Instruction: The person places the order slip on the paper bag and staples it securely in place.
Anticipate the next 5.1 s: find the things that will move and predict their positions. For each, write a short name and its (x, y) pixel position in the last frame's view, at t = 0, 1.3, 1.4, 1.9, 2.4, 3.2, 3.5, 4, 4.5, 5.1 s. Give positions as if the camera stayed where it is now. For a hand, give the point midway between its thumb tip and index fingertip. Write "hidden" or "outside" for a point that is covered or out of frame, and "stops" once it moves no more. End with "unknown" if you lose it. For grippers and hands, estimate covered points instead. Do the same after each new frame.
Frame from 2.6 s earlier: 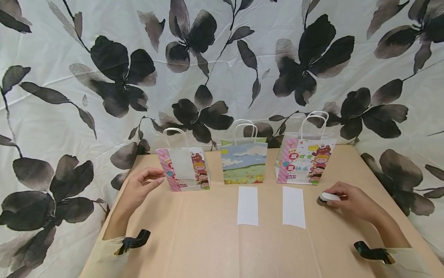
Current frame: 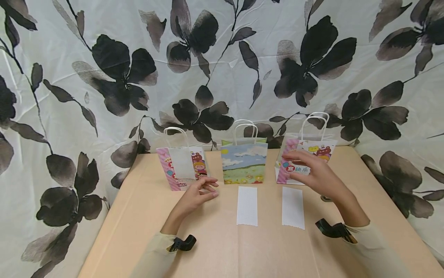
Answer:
white paper order slip: (247, 206) (247, 206) (247, 206) (247, 206) (247, 206) (247, 204) (248, 198) (245, 178) (244, 171) (244, 169)
left hand: (215, 188) (238, 189) (240, 189) (241, 191) (241, 190) (240, 191) (239, 187) (236, 168) (235, 162) (235, 158)
right hand: (285, 166) (257, 144) (256, 144) (254, 144) (252, 144) (252, 142) (252, 142) (254, 145) (256, 147) (248, 149)

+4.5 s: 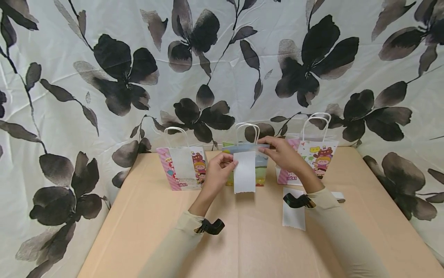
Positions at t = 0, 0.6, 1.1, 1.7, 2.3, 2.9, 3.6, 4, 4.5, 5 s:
white paper order slip: (244, 171) (245, 169) (245, 166) stops
left hand: (235, 162) (236, 158) (234, 156) (231, 150) (235, 150) (239, 152) stops
right hand: (257, 147) (249, 149) (250, 149) (252, 150) (251, 151) (251, 152) (252, 152) (252, 152) (265, 153) (285, 167)

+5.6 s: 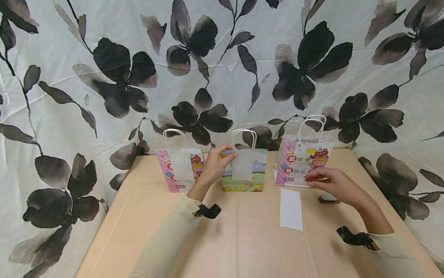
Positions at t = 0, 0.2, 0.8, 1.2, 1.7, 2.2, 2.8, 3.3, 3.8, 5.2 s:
small white stapler: (329, 198) (329, 198) (329, 198) (329, 198) (329, 197) (329, 197) (327, 188) (323, 183) (316, 180) (288, 163)
right hand: (308, 183) (315, 184) (331, 192) (334, 196) (331, 198) (329, 200) (328, 194) (324, 184) (316, 181) (291, 162)

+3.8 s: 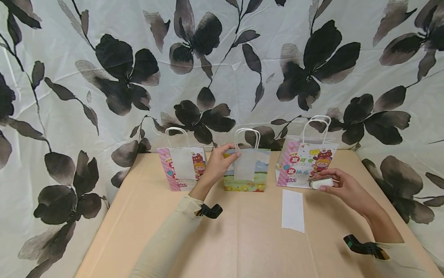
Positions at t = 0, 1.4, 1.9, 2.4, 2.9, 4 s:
small white stapler: (321, 184) (294, 166) (282, 141) (266, 133) (254, 135) (247, 143)
right hand: (319, 182) (295, 163) (282, 136) (266, 127) (253, 130) (246, 135)

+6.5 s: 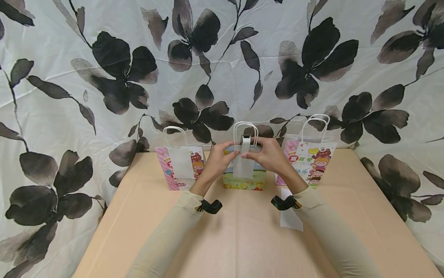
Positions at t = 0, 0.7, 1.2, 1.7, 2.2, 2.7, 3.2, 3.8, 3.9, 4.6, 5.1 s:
small white stapler: (246, 145) (245, 145) (246, 145) (244, 144) (243, 141) (252, 136) (266, 135) (285, 151) (288, 154) (305, 177) (317, 188)
left hand: (238, 148) (238, 148) (238, 148) (238, 148) (237, 148) (237, 148) (237, 149) (236, 150) (236, 150) (231, 147) (226, 146)
right hand: (244, 150) (244, 149) (243, 149) (243, 149) (241, 140) (248, 136) (262, 134) (282, 151) (285, 154) (302, 178) (314, 188)

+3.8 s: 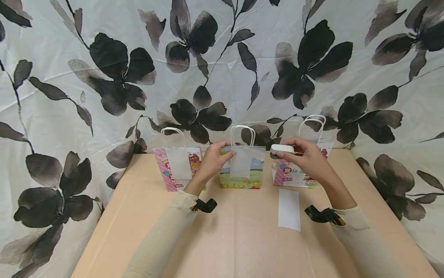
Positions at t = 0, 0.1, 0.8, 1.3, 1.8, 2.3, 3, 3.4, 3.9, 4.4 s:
small white stapler: (282, 151) (285, 154) (302, 177) (313, 188) (324, 193) (327, 196) stops
left hand: (234, 150) (234, 150) (229, 148) (224, 147) (218, 151) (221, 162) (240, 181) (253, 188) (264, 192) (272, 194)
right hand: (279, 151) (282, 155) (299, 178) (311, 188) (321, 193) (325, 195) (329, 193) (323, 173) (334, 149) (327, 138)

